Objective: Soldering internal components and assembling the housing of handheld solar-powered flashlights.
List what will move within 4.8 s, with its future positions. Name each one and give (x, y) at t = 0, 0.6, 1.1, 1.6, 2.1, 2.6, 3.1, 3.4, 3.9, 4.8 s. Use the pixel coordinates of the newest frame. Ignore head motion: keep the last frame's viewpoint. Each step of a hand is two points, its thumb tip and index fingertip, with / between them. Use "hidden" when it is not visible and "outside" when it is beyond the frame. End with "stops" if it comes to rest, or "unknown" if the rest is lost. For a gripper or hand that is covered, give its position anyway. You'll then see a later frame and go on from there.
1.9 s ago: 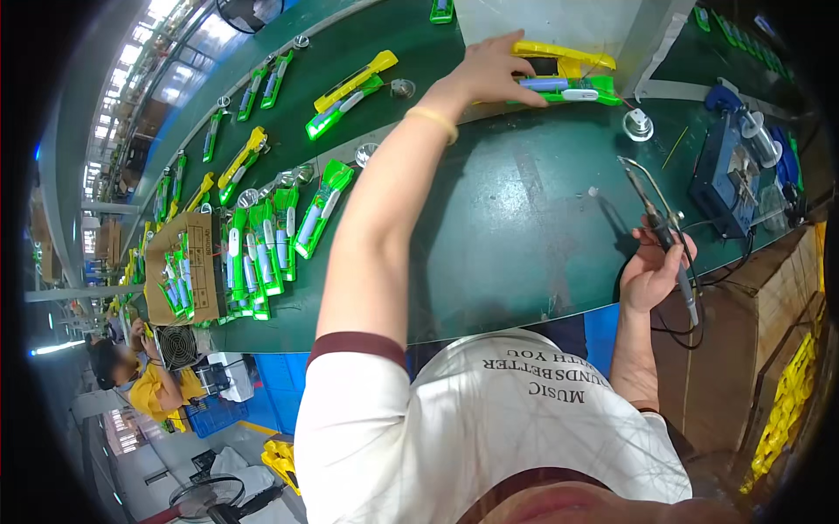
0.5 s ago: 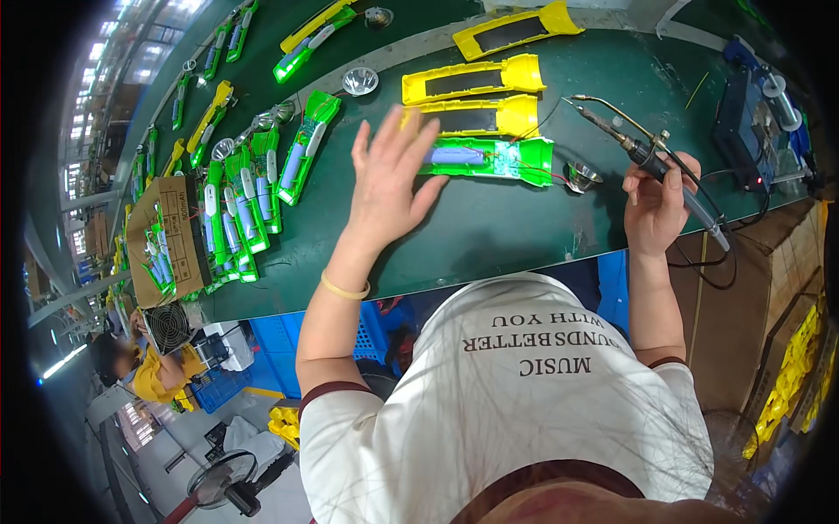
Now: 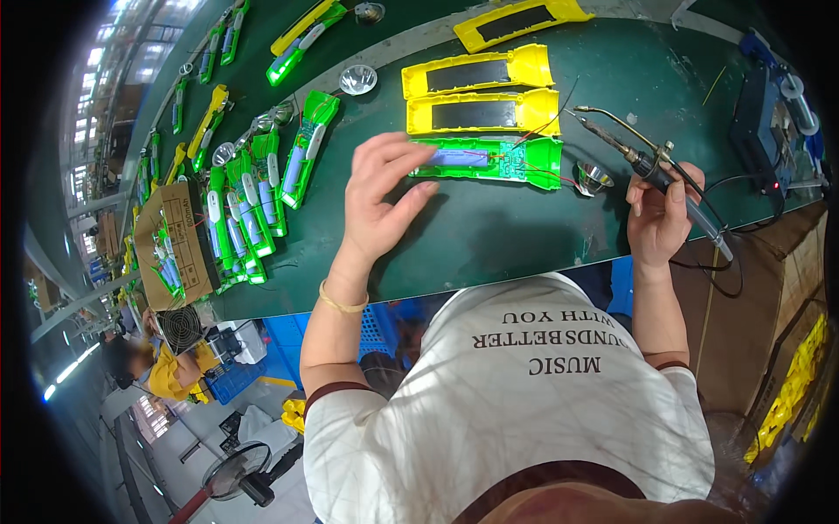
soldering iron with solder feeder: (653, 173) (629, 196) (616, 197) (627, 187) (631, 189) (625, 198) (623, 201) (638, 194) (675, 161) (632, 144)
green flashlight body with battery and reflector: (485, 160) (496, 158) (497, 158) (499, 159) (487, 158) (502, 161) (501, 163) (501, 163) (490, 180) (490, 180)
yellow housing shell with solar panel: (480, 114) (480, 114) (480, 114) (480, 114) (480, 114) (480, 114) (480, 114) (480, 114) (480, 114) (498, 131)
left hand: (433, 184)/(427, 147) (492, 171)/(492, 162) (488, 170)/(487, 161) (490, 170)/(489, 161) (460, 194)/(467, 176) (482, 185)/(498, 172) (484, 187)/(499, 176) (486, 186)/(499, 178) (550, 128)/(534, 115) (501, 146)/(505, 139)
right hand: (680, 184)/(670, 166) (628, 192)/(645, 183) (598, 191)/(625, 185) (628, 183)/(641, 174) (637, 187)/(646, 175) (626, 190)/(641, 181) (606, 193)/(630, 187) (644, 189)/(653, 178) (698, 165)/(691, 159) (618, 137)/(631, 128)

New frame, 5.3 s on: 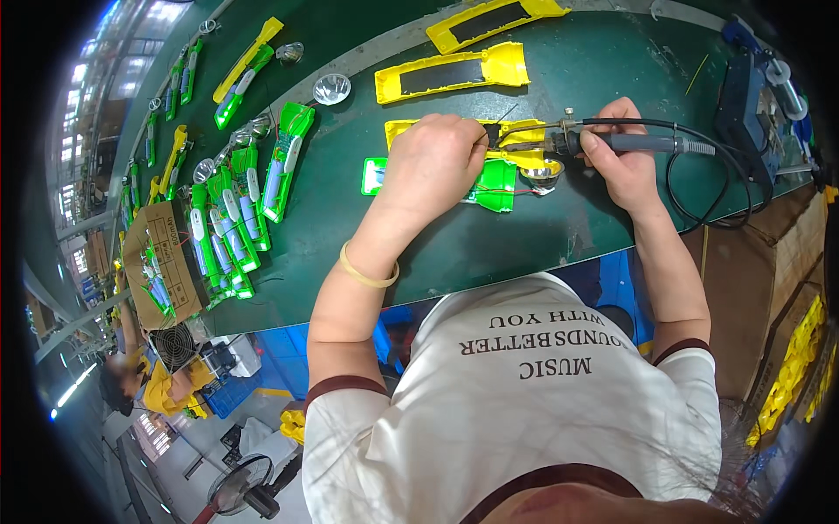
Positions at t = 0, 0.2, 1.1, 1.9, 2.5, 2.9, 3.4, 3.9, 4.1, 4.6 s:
soldering iron with solder feeder: (603, 141) (627, 132) (558, 122) (563, 110) (587, 123) (588, 122) (545, 142) (520, 146) (525, 145) (561, 62)
yellow housing shell with solar panel: (478, 138) (478, 138) (491, 131) (487, 137) (493, 152) (469, 148) (449, 149) (446, 148) (448, 150) (470, 150)
left hand: (477, 146)/(476, 147) (477, 145)/(473, 144) (475, 132)/(473, 122) (471, 142)/(465, 130) (477, 164)/(471, 146) (396, 170)/(394, 151) (406, 158)/(408, 149) stops
right hand: (583, 138)/(599, 128) (627, 118)/(631, 114) (565, 93)/(560, 82) (570, 111)/(562, 96) (578, 120)/(582, 98) (581, 116)/(583, 103) (530, 139)/(550, 128) (499, 147)/(523, 134) (506, 146)/(531, 136) (588, 55)/(566, 37)

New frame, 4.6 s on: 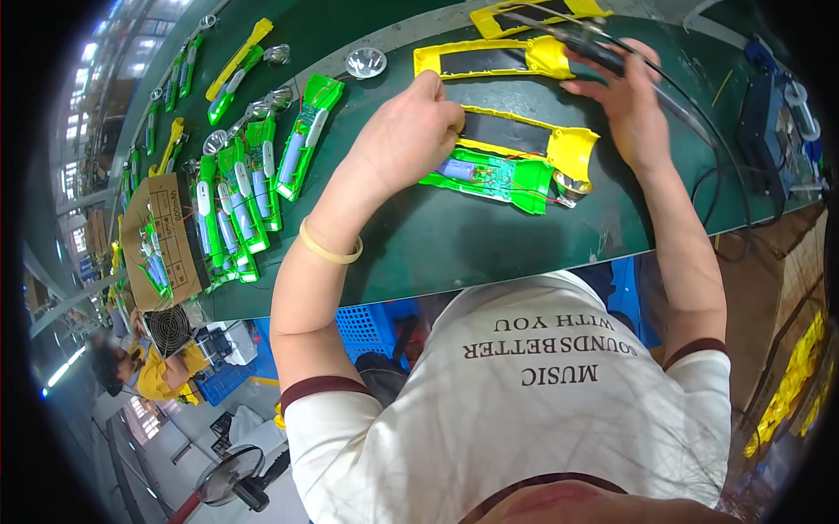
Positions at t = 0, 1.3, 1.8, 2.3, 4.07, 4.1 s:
soldering iron with solder feeder: (610, 60) (610, 69) (602, 67) (599, 82) (595, 203) (595, 203)
green flashlight body with battery and reflector: (482, 174) outside (287, 39) stops
yellow housing shell with solar panel: (514, 136) outside (286, 38) stops
yellow housing shell with solar panel: (490, 59) (504, 73) (497, 77) (487, 111) (478, 127) (478, 127)
green flashlight body with battery and reflector: hidden outside outside (499, 176) (480, 184) (481, 184)
left hand: (448, 133)/(452, 127) (306, 26)/(280, 7) outside (465, 211)/(462, 157) (464, 199)/(466, 188) (464, 199)/(466, 188)
right hand: (637, 57)/(615, 37) (644, 73)/(613, 56) (630, 72)/(608, 56) (621, 69)/(591, 64) (590, 202)/(611, 188) (589, 201)/(610, 187)

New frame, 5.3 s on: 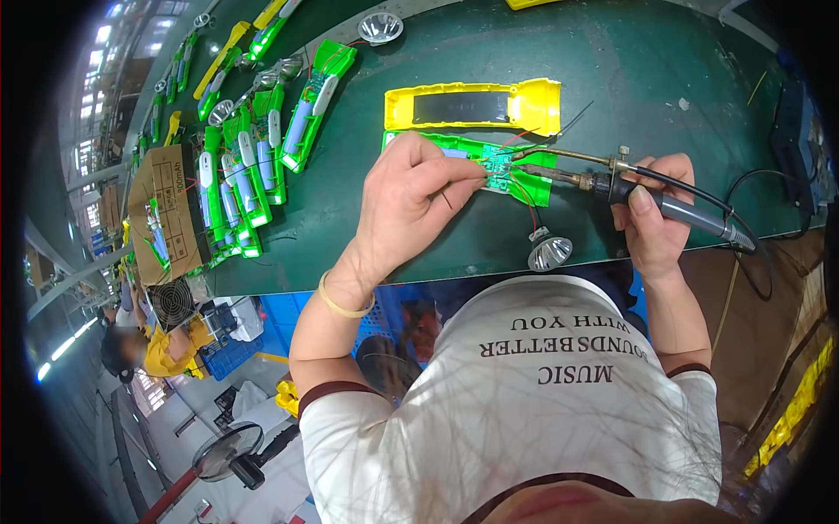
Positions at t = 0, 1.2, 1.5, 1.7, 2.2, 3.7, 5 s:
soldering iron with solder feeder: (632, 194) (634, 191) (635, 190) (639, 188) (649, 195) (651, 106) (649, 163)
yellow housing shell with solar panel: (471, 107) (471, 107) (471, 107) (471, 107) (471, 107) (490, 100) (514, 116)
green flashlight body with battery and reflector: (478, 164) (489, 165) (494, 164) (496, 164) (492, 161) (462, 170) (462, 170)
left hand: (473, 186)/(472, 174) (473, 179)/(471, 169) (477, 179)/(475, 169) (485, 181)/(478, 167) (466, 193)/(478, 171) (539, 170)/(542, 144) (518, 132)/(516, 125)
right hand: (634, 192)/(650, 179) (633, 188)/(649, 176) (635, 186)/(651, 173) (643, 188)/(656, 174) (653, 195)/(664, 178) (689, 101)/(652, 89) (628, 161)/(646, 149)

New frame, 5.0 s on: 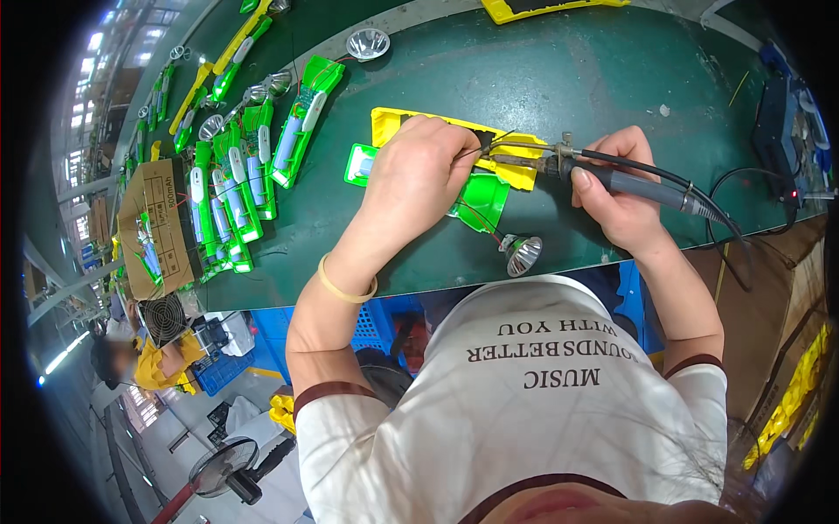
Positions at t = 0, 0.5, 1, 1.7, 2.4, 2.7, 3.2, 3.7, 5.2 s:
soldering iron with solder feeder: (596, 176) (606, 145) (595, 145) (574, 142) (517, 154) (517, 162) (522, 154) (601, 1) (634, 138)
yellow housing shell with solar panel: (465, 140) (468, 143) (474, 156) (444, 156) (430, 144) (437, 143) (443, 143) (435, 148) (427, 179)
yellow housing shell with solar panel: (544, 4) (544, 4) (544, 4) (544, 4) (544, 4) (544, 4) (544, 4) (507, 14) (525, 80)
green flashlight body with battery and reflector: (461, 193) (461, 193) (461, 193) (461, 193) (461, 193) (461, 193) (461, 193) (461, 193) (395, 208)
left hand: (470, 155)/(468, 148) (471, 156)/(465, 151) (481, 167)/(474, 157) (395, 175)/(386, 143) (384, 140)/(387, 131) (394, 147)/(397, 140) (392, 145)/(393, 138) (372, 152)/(369, 148) (375, 224)/(372, 153)
right hand: (574, 176)/(595, 162) (604, 147)/(613, 130) (588, 142)/(593, 124) (572, 145)/(591, 130) (502, 149)/(528, 138) (493, 164)/(521, 149) (505, 154)/(526, 139) outside (669, 159)/(646, 125)

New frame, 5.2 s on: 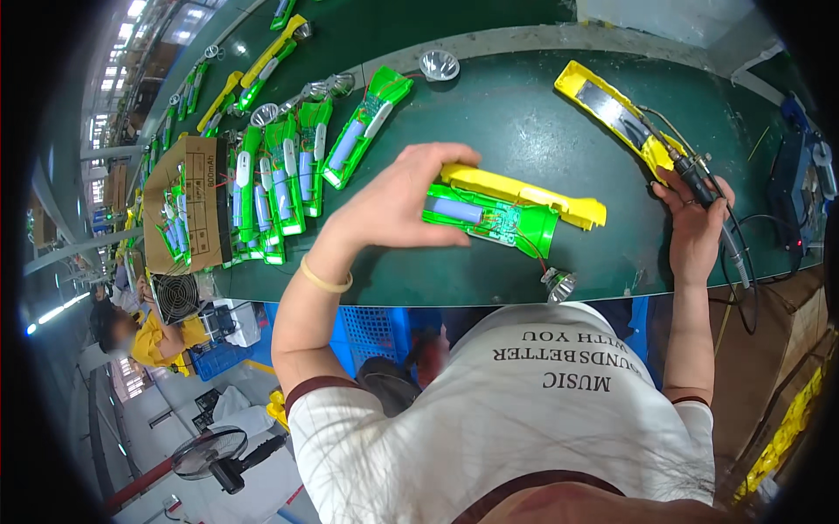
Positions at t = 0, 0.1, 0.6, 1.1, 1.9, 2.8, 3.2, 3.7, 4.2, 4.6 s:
soldering iron with solder feeder: (697, 183) (698, 182) (696, 186) (702, 207) (566, 216) (706, 173) (699, 173) (701, 177) (702, 178) (690, 180)
yellow housing shell with solar panel: (522, 194) (520, 187) (520, 185) (524, 178) (516, 170) (524, 176) (525, 172) (522, 176) (521, 205) outside
green flashlight body with battery and reflector: (488, 217) (484, 218) (481, 215) (481, 215) (481, 215) (481, 215) (481, 215) (481, 215) (511, 232) (413, 20)
left hand: (459, 231)/(472, 159) (455, 216)/(464, 142) (462, 175)/(470, 138) (467, 162)/(477, 135) (467, 164)/(479, 135) (468, 164)/(480, 135) (468, 165)/(481, 135) (466, 170)/(479, 143) (465, 232)/(472, 206) (398, 33)/(387, 6)
right hand: (724, 205)/(707, 173) (724, 203)/(707, 172) (720, 203)/(704, 174) (727, 234)/(721, 203) (544, 214)/(573, 201) (727, 186)/(714, 164) (722, 185)/(710, 164) (718, 186)/(706, 165) (718, 184)/(704, 162) (715, 197)/(702, 175)

